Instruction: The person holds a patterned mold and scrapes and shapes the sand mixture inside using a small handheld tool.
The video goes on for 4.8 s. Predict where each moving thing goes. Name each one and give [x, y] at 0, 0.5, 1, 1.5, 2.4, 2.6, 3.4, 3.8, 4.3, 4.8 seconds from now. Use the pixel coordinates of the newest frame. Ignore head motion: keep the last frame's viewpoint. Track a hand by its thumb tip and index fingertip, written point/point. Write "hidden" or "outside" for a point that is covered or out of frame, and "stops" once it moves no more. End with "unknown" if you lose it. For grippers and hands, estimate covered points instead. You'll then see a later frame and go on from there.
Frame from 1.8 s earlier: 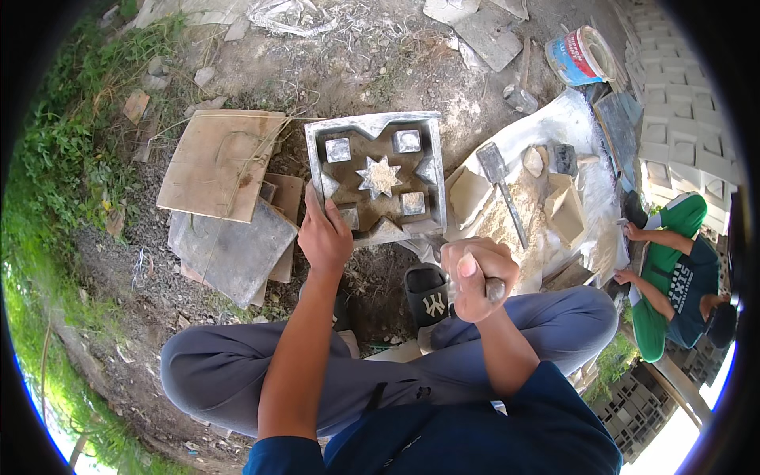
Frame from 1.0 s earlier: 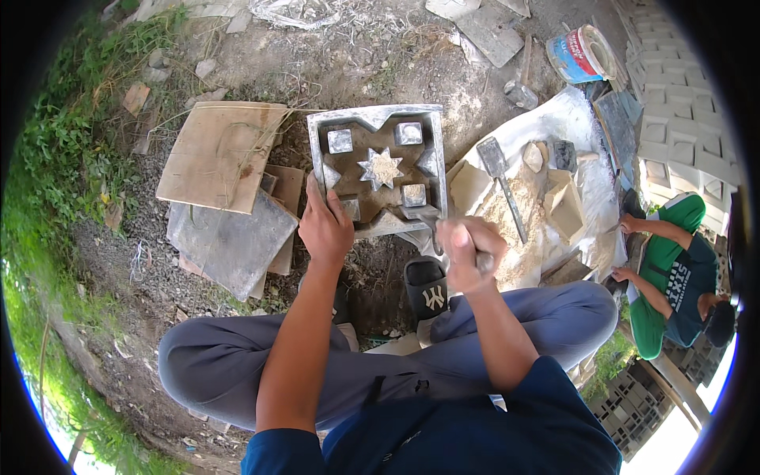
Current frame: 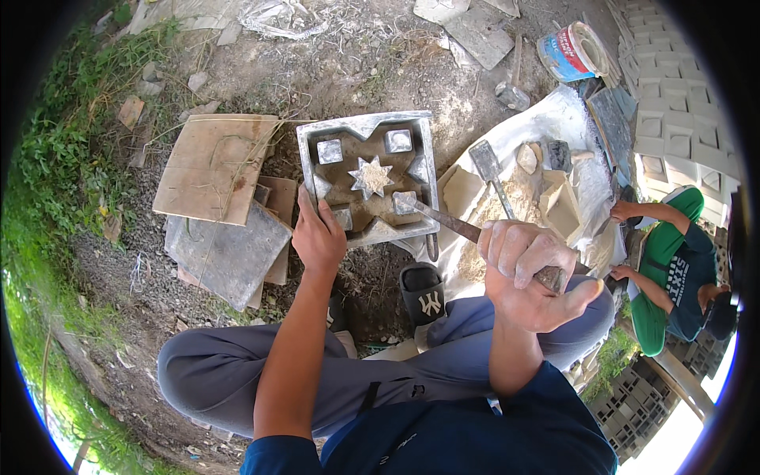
metal tamping rod with flat head: [469, 232] [399, 228] [357, 221] [373, 235] [361, 259] [357, 243] [367, 225] [362, 219] [355, 229] [368, 236]
left hand: [323, 201]/[302, 183] [319, 202]/[303, 184] [320, 199]/[312, 184] [319, 194]/[315, 183] [321, 199]/[316, 192] [314, 201]/[314, 191] [305, 209]/[316, 200] [308, 208]/[317, 201] [309, 205]/[315, 204] [315, 199]/[317, 197]
right hand: [603, 294]/[523, 286] [501, 237]/[455, 265] [359, 217]/[373, 238] [382, 220]/[397, 254] [363, 275]/[383, 291] [361, 260]/[383, 277] [376, 269]/[402, 286] [368, 254]/[387, 274] [362, 271]/[379, 286] [388, 262]/[397, 282]

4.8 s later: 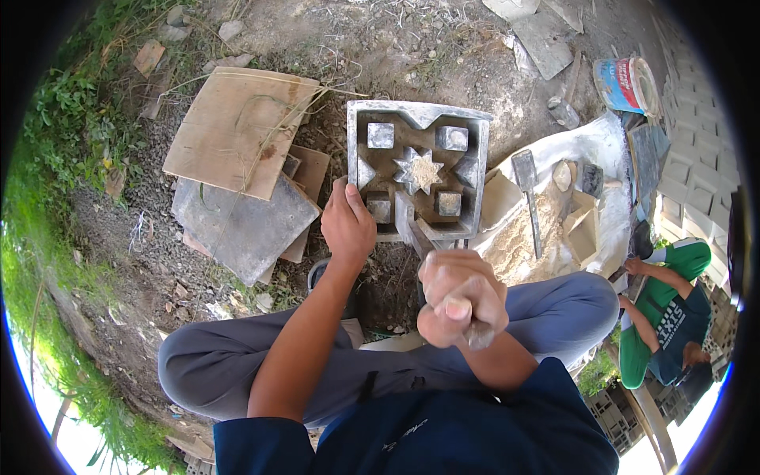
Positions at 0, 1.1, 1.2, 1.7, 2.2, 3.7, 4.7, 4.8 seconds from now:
metal tamping rod with flat head: [430, 255] [424, 247] [423, 238] [421, 232] [414, 239] [434, 236] stops
left hand: [350, 184]/[349, 181] [355, 185]/[353, 188] [357, 184]/[354, 186] [356, 184]/[353, 186] [355, 184]/[352, 189] [357, 168]/[350, 173] [358, 165]/[350, 165] [355, 165]/[347, 163]
right hand: [454, 292]/[448, 304] [458, 262]/[450, 282] [438, 244]/[437, 266] [415, 209]/[427, 239] [398, 220]/[403, 233] [449, 197]/[443, 228] [464, 187]/[443, 220] [460, 182]/[438, 215]

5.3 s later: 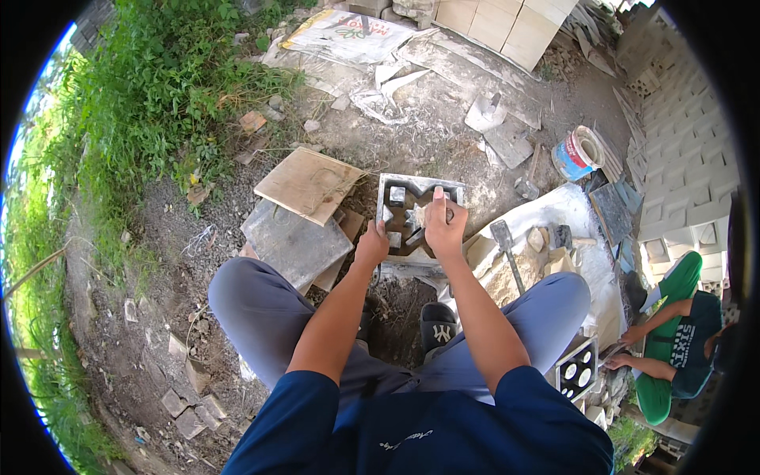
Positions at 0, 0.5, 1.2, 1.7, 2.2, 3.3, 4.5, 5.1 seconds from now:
metal tamping rod with flat head: [425, 229] [447, 223] [460, 211] [465, 210] [447, 214] [461, 217] [475, 198] [457, 208]
right hand: [441, 190]/[436, 221] [471, 180]/[467, 213] [489, 169]/[476, 199] [499, 168]/[481, 197] [467, 177]/[457, 204] [470, 183]/[468, 215] [489, 167]/[479, 199] [459, 182]/[458, 213]

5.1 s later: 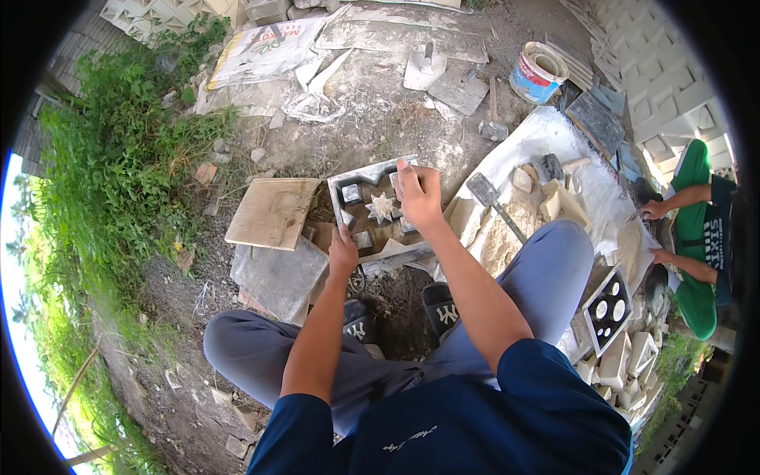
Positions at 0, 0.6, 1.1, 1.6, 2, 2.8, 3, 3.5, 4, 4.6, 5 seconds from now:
metal tamping rod with flat head: [407, 190] [402, 192] [403, 201] [404, 199] [414, 196] [395, 210] [392, 210] [380, 214] [401, 206] [368, 208] [360, 212]
left hand: [344, 224]/[344, 229] [343, 222]/[343, 226] [345, 222]/[344, 227] [347, 224]/[347, 229] [345, 222]/[345, 229] [346, 223]/[347, 228] [347, 223]/[348, 229] [345, 225]/[346, 232] [396, 211]/[383, 188] [380, 182]/[374, 205] [364, 190]/[365, 216]
right hand: [399, 162]/[410, 195] [393, 160]/[404, 194] [395, 162]/[403, 193] [404, 158]/[409, 190] [438, 135]/[435, 182] [390, 157]/[404, 204] [381, 165]/[394, 205] [363, 179]/[379, 211] [389, 166]/[391, 190] [435, 142]/[418, 173] [433, 142]/[418, 171]

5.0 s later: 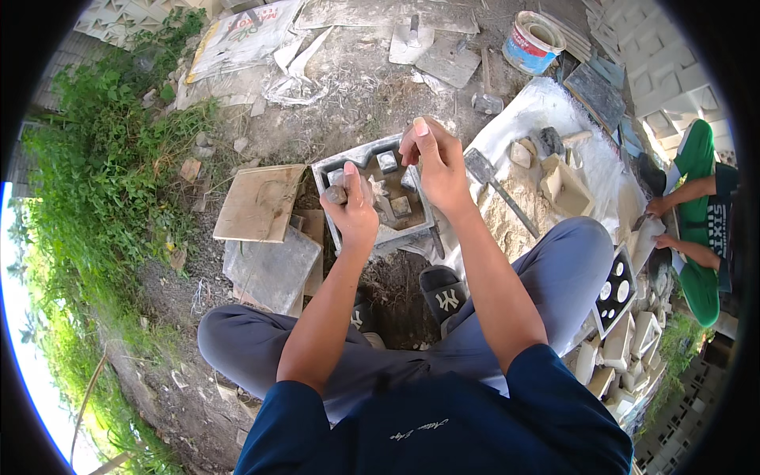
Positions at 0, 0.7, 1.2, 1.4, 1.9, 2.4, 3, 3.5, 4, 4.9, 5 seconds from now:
metal tamping rod with flat head: [350, 199] [344, 195] [369, 202] [369, 204] [371, 206] [354, 200] [340, 196] [373, 180] [387, 210] [370, 211] [368, 212]
left hand: [353, 175]/[356, 202] [332, 159]/[334, 183] [366, 167]/[366, 204] [363, 169]/[367, 205] [369, 174]/[371, 207] [336, 162]/[346, 201] [344, 158]/[346, 194] [372, 173]/[355, 163] [320, 174]/[317, 182] [340, 162]/[336, 164] [337, 162]/[334, 163]
right hand: [422, 122]/[408, 154] [407, 127]/[402, 158] [410, 124]/[405, 157] [407, 129]/[403, 161] [398, 131]/[396, 161] [391, 131]/[394, 160] [366, 195]/[349, 157] [367, 195]/[353, 174] [370, 163]/[368, 178] [382, 183]/[393, 213] [387, 185]/[397, 215]

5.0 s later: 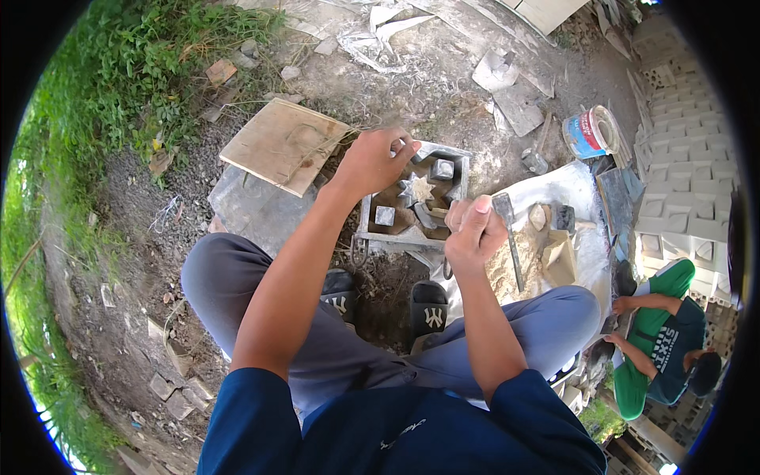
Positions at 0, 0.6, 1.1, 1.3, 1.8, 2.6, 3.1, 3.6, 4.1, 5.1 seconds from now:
right hand: [489, 205]/[470, 233] [488, 191]/[474, 223] [477, 188]/[467, 222] [462, 194]/[452, 221] [461, 188]/[450, 219] [465, 182]/[456, 214] [460, 192]/[451, 215] [451, 197]/[446, 225] [461, 187]/[455, 217] [447, 199]/[444, 222]

